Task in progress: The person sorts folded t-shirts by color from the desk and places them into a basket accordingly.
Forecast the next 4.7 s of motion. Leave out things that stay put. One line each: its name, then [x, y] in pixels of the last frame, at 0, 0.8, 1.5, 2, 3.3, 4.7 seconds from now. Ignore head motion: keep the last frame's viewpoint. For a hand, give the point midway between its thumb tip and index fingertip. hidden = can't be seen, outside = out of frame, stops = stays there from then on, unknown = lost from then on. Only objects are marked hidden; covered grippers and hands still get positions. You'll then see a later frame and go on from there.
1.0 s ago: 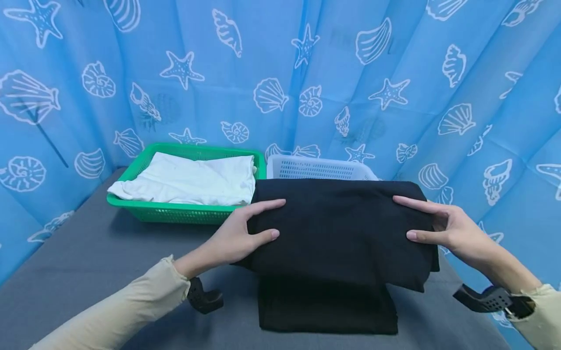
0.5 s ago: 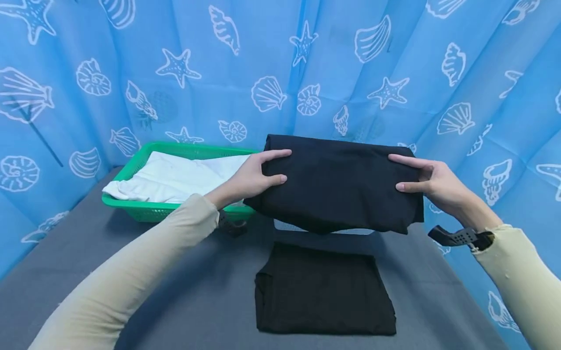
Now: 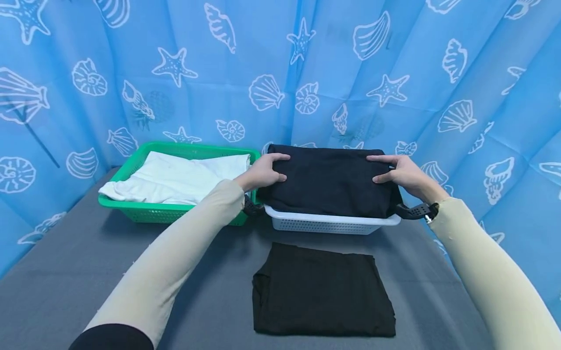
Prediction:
folded black t-shirt: [329, 181] [317, 194] stops
left hand: [292, 168] [288, 227] [278, 254] [293, 265] stops
right hand: [376, 171] [388, 222] [377, 263] [376, 268] [352, 273] [350, 275]

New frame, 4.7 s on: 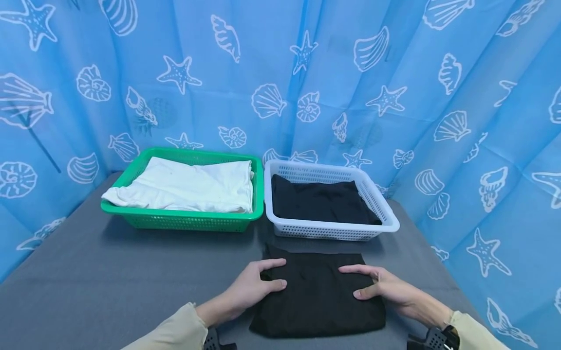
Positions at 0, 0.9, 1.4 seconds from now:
folded black t-shirt: [317, 293] [322, 282] [334, 251]
left hand: [293, 272] [290, 266] [296, 242]
right hand: [351, 280] [357, 265] [378, 236]

